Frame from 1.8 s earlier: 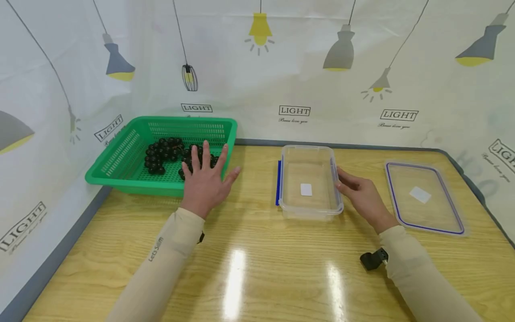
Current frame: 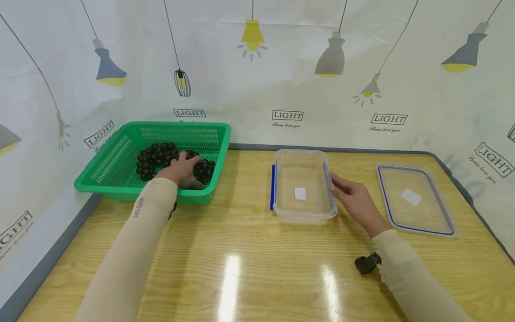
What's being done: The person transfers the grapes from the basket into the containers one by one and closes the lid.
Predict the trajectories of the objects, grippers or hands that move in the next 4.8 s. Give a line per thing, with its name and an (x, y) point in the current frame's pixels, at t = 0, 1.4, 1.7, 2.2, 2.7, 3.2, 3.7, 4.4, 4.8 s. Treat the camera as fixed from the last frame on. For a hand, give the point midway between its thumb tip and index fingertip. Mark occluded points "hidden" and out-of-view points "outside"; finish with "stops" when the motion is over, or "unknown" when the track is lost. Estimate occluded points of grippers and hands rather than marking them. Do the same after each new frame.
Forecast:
bunch of black grapes: (198, 168) (220, 128) (248, 128) (280, 139) (296, 148) (301, 157) (309, 164) (308, 171) (308, 173)
left hand: (207, 173) (222, 131) (249, 133) (280, 143) (297, 152) (303, 160) (310, 165) (308, 170) (309, 169)

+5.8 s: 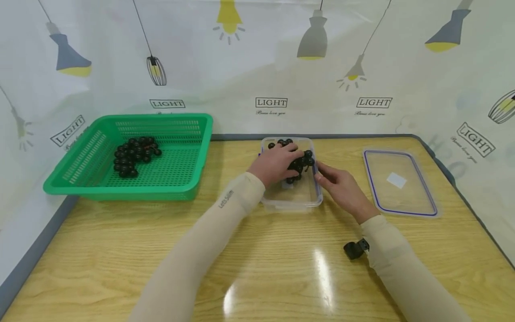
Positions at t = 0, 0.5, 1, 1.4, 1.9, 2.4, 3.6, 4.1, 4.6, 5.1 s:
bunch of black grapes: (134, 155) (134, 155) (134, 155) (134, 155) (134, 155) (134, 155) hidden (137, 160) (140, 165) (139, 166)
left hand: (300, 164) (302, 160) (303, 174) (302, 173) (304, 173) (220, 139) unknown

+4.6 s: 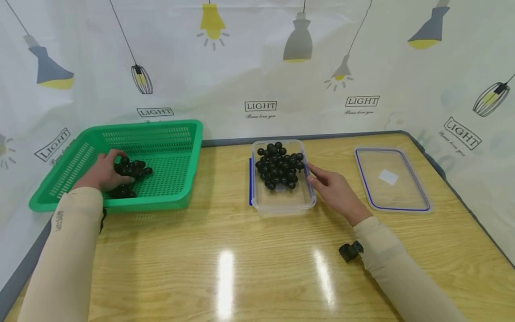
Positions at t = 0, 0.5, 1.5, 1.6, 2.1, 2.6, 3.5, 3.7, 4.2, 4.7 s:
bunch of black grapes: (129, 175) (128, 176) (116, 158) (117, 151) (174, 126) (252, 135) (281, 169) (283, 176) (283, 184) (282, 188)
left hand: (135, 166) (134, 169) (120, 147) (120, 140) (173, 117) (249, 124) (284, 155) (287, 164) (284, 174) (290, 183)

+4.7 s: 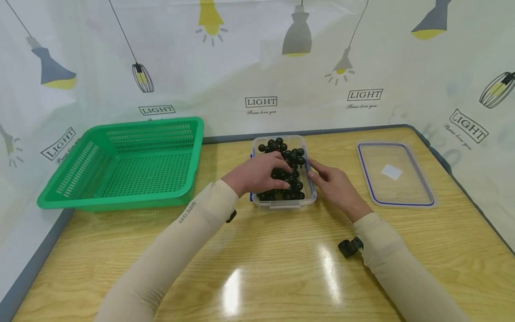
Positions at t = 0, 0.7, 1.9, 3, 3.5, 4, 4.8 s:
clear plastic lid with blue seal: (395, 174) (395, 174) (395, 174) (395, 174) (393, 176) (394, 175) (383, 164)
left hand: (291, 179) (289, 180) (295, 188) (351, 145) (364, 160) (358, 166) (343, 154)
right hand: (307, 165) (306, 165) (307, 165) (417, 147) (419, 159) (415, 160) unknown

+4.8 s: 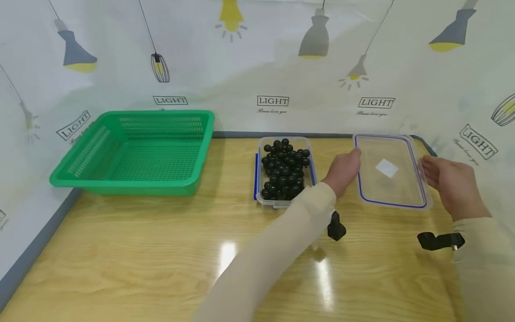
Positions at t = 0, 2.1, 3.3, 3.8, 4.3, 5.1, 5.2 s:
clear plastic lid with blue seal: (390, 171) (287, 164) (289, 132) (292, 113) (294, 122) (298, 141) (297, 142)
left hand: (351, 158) (258, 150) (249, 118) (241, 114) (248, 133) (258, 139) (258, 142)

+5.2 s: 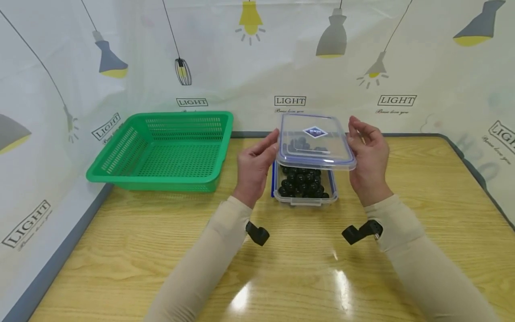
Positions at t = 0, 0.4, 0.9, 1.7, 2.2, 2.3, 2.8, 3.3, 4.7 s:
clear plastic lid with blue seal: (315, 140) (310, 150) (308, 163) (306, 166) stops
left hand: (276, 140) (276, 152) (278, 162) (278, 167) (279, 169) (279, 169) (280, 168) (279, 167) (276, 170)
right hand: (345, 132) (339, 142) (334, 154) (329, 157) (328, 160) (328, 159) (324, 159) (325, 159) (328, 164)

